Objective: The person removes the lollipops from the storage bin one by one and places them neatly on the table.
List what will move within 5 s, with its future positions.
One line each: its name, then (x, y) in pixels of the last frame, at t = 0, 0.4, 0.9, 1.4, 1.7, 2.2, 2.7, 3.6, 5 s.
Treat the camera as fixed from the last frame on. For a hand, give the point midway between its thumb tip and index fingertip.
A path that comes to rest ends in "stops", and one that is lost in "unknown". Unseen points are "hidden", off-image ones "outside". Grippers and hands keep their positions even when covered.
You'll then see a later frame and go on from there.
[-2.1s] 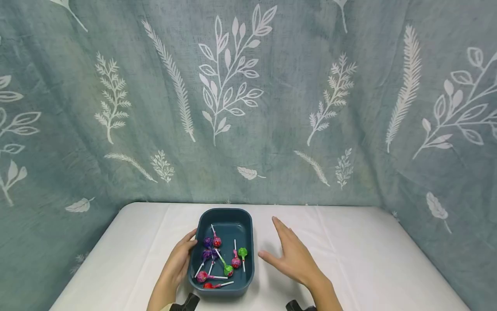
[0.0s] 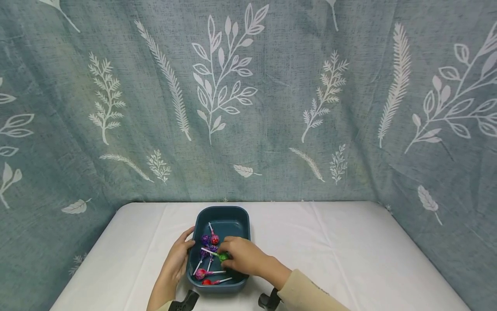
green lollipop: (221, 257) (230, 241) (256, 227) (270, 227) (271, 231) (272, 240) (271, 244) (271, 246) hidden
right hand: (227, 256) (234, 240) (259, 226) (273, 226) (274, 229) (274, 233) (274, 237) (273, 240) (249, 231)

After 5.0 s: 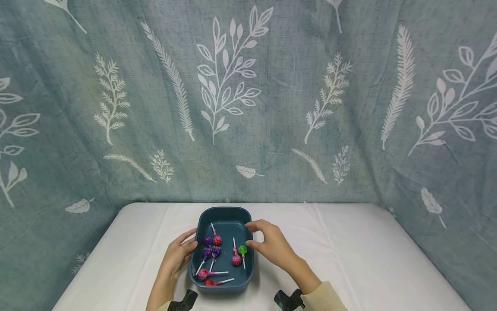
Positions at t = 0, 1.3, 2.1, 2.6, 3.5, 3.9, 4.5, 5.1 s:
purple lollipop: (216, 253) (214, 253) (220, 260) (229, 249) (262, 225) (280, 227) (291, 243) (286, 245)
right hand: (252, 231) (224, 247) (227, 255) (234, 246) (267, 225) (285, 228) (295, 242) (291, 244)

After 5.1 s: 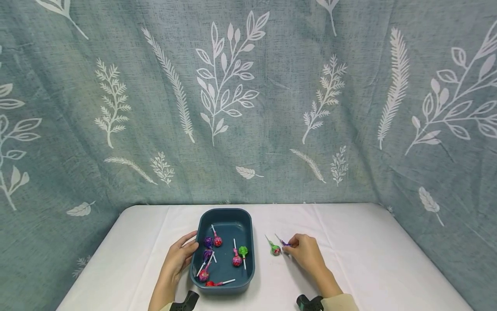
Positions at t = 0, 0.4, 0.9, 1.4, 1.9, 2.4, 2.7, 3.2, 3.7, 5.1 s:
green lollipop: (243, 252) (243, 252) (243, 252) (243, 252) (243, 252) (243, 252) (243, 252) (243, 252) (240, 255) (254, 231)
right hand: (291, 244) (290, 241) (275, 232) (242, 238) (218, 251) (235, 246) (237, 254) (245, 247) (247, 251) (260, 230)

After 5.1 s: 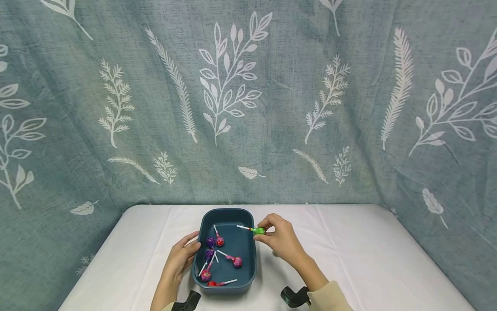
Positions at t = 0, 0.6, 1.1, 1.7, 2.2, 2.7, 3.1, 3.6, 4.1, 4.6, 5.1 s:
green lollipop: (258, 231) (280, 234) (294, 239) (303, 244) (299, 247) stops
right hand: (262, 231) (283, 233) (298, 237) (305, 242) (303, 244) (303, 243) (303, 243) (303, 242) (305, 236) (286, 229) (256, 229)

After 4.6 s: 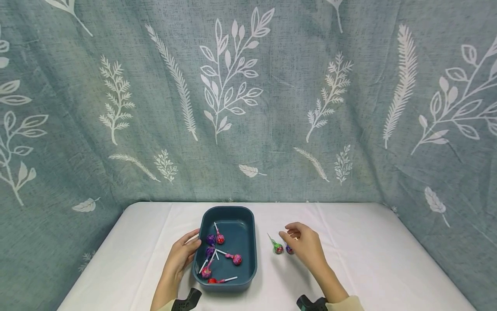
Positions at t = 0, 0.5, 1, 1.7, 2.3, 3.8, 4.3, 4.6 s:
pink lollipop: (220, 238) (220, 238) (220, 238) (219, 238) (219, 237) (222, 234) (229, 230) (234, 230)
right hand: (287, 228) (256, 228) (235, 220) (226, 229) (227, 236) (229, 234) (236, 230) (240, 230)

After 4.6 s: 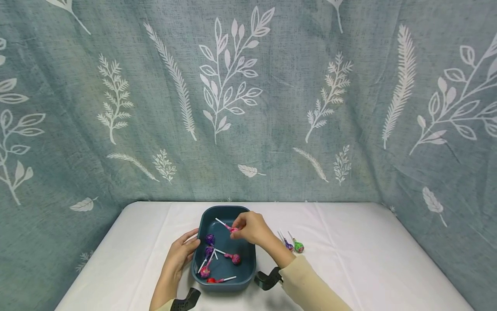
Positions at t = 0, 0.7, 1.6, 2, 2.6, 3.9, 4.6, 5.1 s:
pink lollipop: (233, 230) (240, 230) (260, 233) (266, 233) (288, 232) (312, 241) (310, 243) (308, 244)
right hand: (239, 230) (246, 229) (264, 232) (272, 233) (291, 231) (315, 240) stops

